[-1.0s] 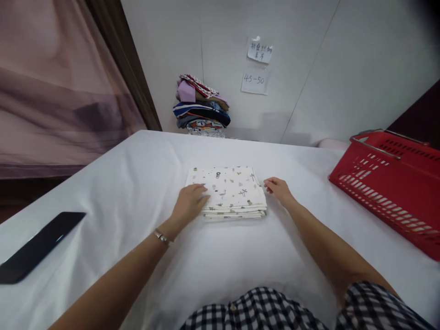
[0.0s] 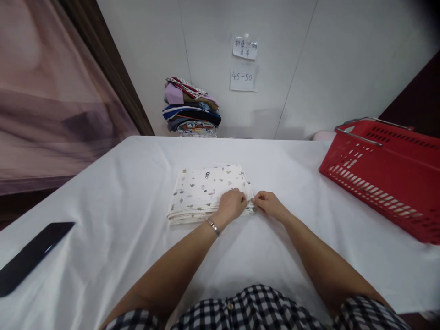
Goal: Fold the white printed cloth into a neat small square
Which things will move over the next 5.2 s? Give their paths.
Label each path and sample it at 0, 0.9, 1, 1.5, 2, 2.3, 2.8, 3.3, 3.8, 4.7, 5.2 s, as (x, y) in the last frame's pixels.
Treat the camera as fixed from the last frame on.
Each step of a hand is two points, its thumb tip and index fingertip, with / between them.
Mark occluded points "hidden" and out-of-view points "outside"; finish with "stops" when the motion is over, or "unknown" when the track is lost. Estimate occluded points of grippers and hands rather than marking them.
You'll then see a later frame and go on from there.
left hand: (247, 200)/(245, 204) (244, 195)/(245, 196) (241, 192)/(243, 192) (245, 201)/(249, 200) (248, 201)/(250, 202) (246, 197)/(248, 201) (248, 206)/(254, 206) (217, 209)/(219, 206) (186, 215)/(189, 210) (177, 214)/(180, 216) (187, 203)/(187, 194)
right hand: (252, 200)/(257, 204) (254, 196)/(259, 202) (254, 198)/(260, 205) (252, 201)/(257, 204) (251, 200)/(254, 203) (251, 204)/(253, 203) (251, 198)/(252, 205) (251, 201)/(257, 208) (251, 200)/(258, 206) (251, 206)/(258, 211) (230, 207)/(230, 191)

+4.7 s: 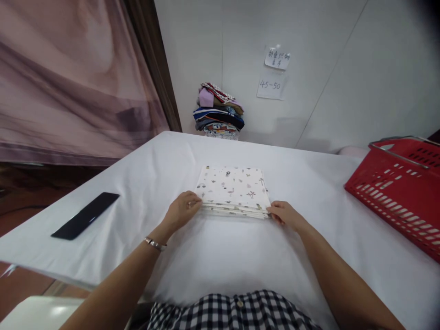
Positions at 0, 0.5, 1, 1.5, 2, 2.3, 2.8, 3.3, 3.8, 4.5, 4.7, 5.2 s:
white printed cloth: (232, 190) (232, 189) (231, 191) (231, 190) (231, 190) (223, 186) (217, 185) stops
left hand: (200, 203)/(201, 205) (208, 194)/(209, 187) (206, 199)/(206, 189) (205, 200)/(204, 189) (203, 189)/(195, 182) (195, 179)/(191, 167) (247, 190)/(244, 192) (246, 188)/(246, 193) (252, 196)/(246, 195) (243, 191)/(244, 191) (242, 190)/(244, 189) (253, 196)/(248, 193)
right hand: (267, 209)/(274, 215) (247, 205)/(248, 191) (247, 208)/(248, 195) (250, 191)/(253, 181) (259, 191)/(265, 179) (256, 191)/(261, 181) (253, 188)/(254, 193) (250, 189)/(253, 194) stops

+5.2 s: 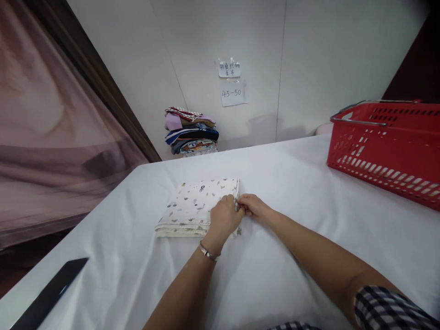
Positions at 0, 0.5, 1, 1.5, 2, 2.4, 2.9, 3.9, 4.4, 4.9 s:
left hand: (240, 207)/(234, 204) (225, 202)/(226, 199) (226, 204)/(228, 200) (231, 209)/(233, 203) (233, 210)/(235, 206) (232, 210)/(234, 205) (233, 210)/(236, 206) (230, 210)/(234, 206) (233, 212)/(236, 210) (237, 218)/(236, 213)
right hand: (235, 201)/(241, 203) (234, 191)/(233, 191) (236, 182)/(238, 183) (241, 184)/(243, 184) (240, 185)/(242, 185) (242, 186)/(244, 186) (242, 192)/(243, 186) (242, 218)/(246, 223) (238, 214)/(240, 214) (243, 216)/(239, 212)

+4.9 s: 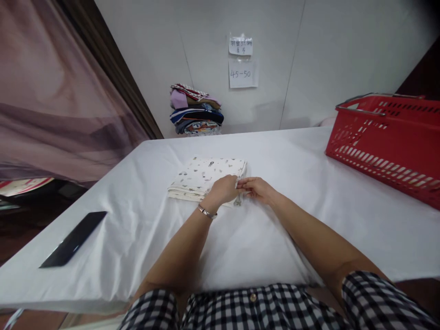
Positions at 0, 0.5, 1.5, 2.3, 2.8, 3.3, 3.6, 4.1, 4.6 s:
left hand: (238, 189)/(237, 185) (229, 186)/(234, 176) (227, 185)/(235, 177) (245, 192)/(241, 188) (240, 195)/(242, 176) (176, 185)/(174, 185) (175, 187)/(173, 190) (172, 189)/(171, 190) (192, 193)/(196, 190)
right hand: (243, 188)/(240, 184) (238, 192)/(244, 194) (238, 188)/(246, 188) (240, 188)/(244, 189) (240, 179)/(238, 187) (239, 187)/(240, 183) (239, 189)/(242, 181) (239, 191)/(242, 179) (240, 188)/(244, 177)

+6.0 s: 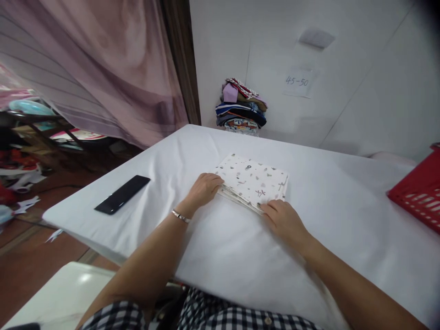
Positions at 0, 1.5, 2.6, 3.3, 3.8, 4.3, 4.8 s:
left hand: (220, 185)/(225, 185) (218, 178)/(215, 183) (280, 212)/(272, 217) (279, 225)/(269, 223) (243, 177)/(240, 173) (225, 170)/(219, 166) (231, 176)/(223, 174)
right hand: (266, 213)/(261, 212) (285, 182)/(283, 185) (282, 180)/(289, 183) (269, 179)/(268, 168) (260, 189)/(260, 179) (269, 177)/(270, 170) (281, 163)/(282, 154)

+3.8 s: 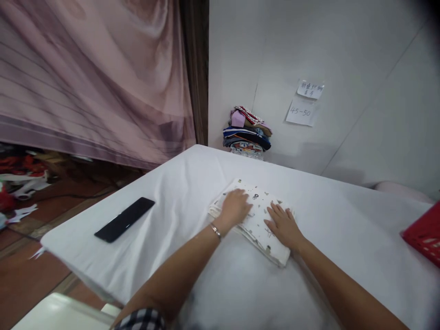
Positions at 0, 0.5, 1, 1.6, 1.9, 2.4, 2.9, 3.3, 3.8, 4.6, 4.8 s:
white printed cloth: (253, 218) (255, 217) (266, 211) (269, 208) stops
left hand: (251, 208)/(247, 203) (232, 198)/(226, 192) (238, 205)/(229, 201) (256, 222)/(256, 211) (256, 227)/(256, 217) (255, 229)/(257, 220) (253, 225)/(252, 223) (252, 226)/(252, 228) stops
right hand: (267, 221)/(267, 209) (277, 208)/(277, 199) (288, 193)/(289, 184) (296, 222)/(291, 213) (323, 223)/(319, 225) (314, 227)/(316, 232) (315, 232)/(318, 239) (312, 225)/(314, 212) (307, 216)/(305, 217) (299, 196)/(301, 201) (300, 195)/(300, 200)

